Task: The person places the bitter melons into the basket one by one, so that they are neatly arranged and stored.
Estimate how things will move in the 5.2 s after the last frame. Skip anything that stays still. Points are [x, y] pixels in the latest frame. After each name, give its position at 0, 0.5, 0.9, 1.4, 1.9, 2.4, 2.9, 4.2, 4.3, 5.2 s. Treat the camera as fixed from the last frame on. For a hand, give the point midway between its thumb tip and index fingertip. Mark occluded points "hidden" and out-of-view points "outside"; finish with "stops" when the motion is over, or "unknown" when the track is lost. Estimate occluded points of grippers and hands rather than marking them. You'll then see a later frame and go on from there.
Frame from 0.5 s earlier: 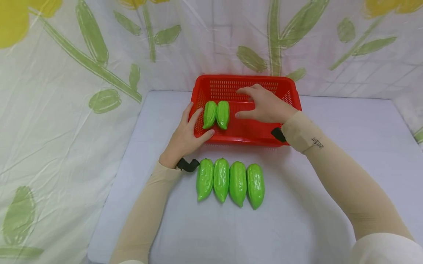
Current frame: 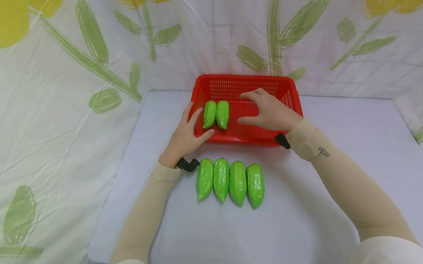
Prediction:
right hand: [236, 109] [237, 115] [238, 122] [237, 132] [238, 140] [238, 148] [241, 151] [248, 178] stops

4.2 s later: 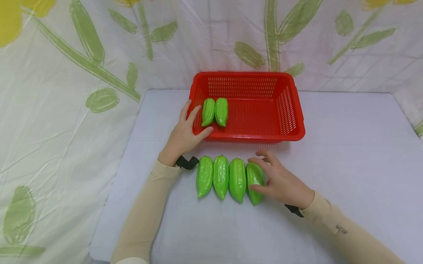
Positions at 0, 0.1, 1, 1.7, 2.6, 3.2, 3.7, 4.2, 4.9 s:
green bitter melon: [255, 183] [255, 183] [255, 182] [256, 181] [259, 181] [262, 181] [268, 171] [270, 160] [271, 152]
right hand: [247, 175] [247, 176] [246, 177] [247, 175] [250, 173] [252, 172] [257, 163] [259, 153] [261, 144]

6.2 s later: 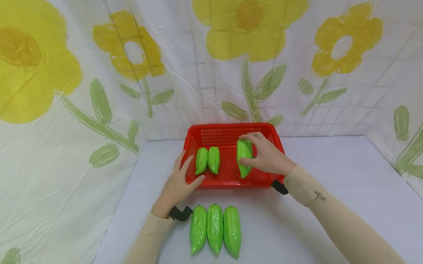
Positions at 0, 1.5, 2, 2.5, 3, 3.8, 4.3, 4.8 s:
green bitter melon: [245, 157] [232, 153] [228, 158] stops
right hand: [237, 150] [223, 147] [219, 152] [217, 155] [217, 154] [217, 149] [219, 145] [221, 142]

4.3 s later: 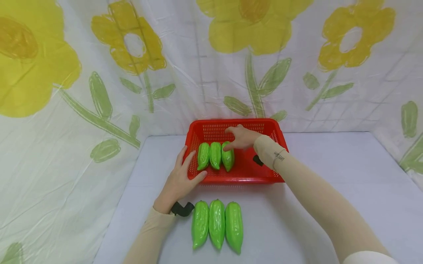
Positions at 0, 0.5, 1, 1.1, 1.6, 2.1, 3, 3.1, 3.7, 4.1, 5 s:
right hand: [221, 141] [223, 138] [224, 137] [224, 137] [226, 139] [232, 145] [233, 165] [233, 168] [232, 188] [231, 196] [227, 213]

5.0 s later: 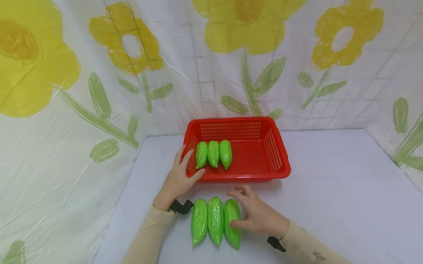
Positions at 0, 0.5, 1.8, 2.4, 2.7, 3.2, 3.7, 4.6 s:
green bitter melon: [233, 223] [233, 223] [233, 224] [235, 220] [235, 218] [236, 211] [236, 203] [237, 176]
right hand: [225, 210] [222, 214] [222, 215] [225, 210] [225, 209] [225, 203] [226, 196] [228, 166]

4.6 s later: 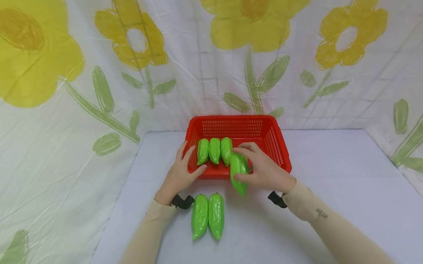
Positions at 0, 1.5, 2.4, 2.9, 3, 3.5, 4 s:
green bitter melon: [239, 172] [238, 139] [240, 144] [240, 150] stops
right hand: [230, 163] [229, 131] [232, 138] [231, 145] stops

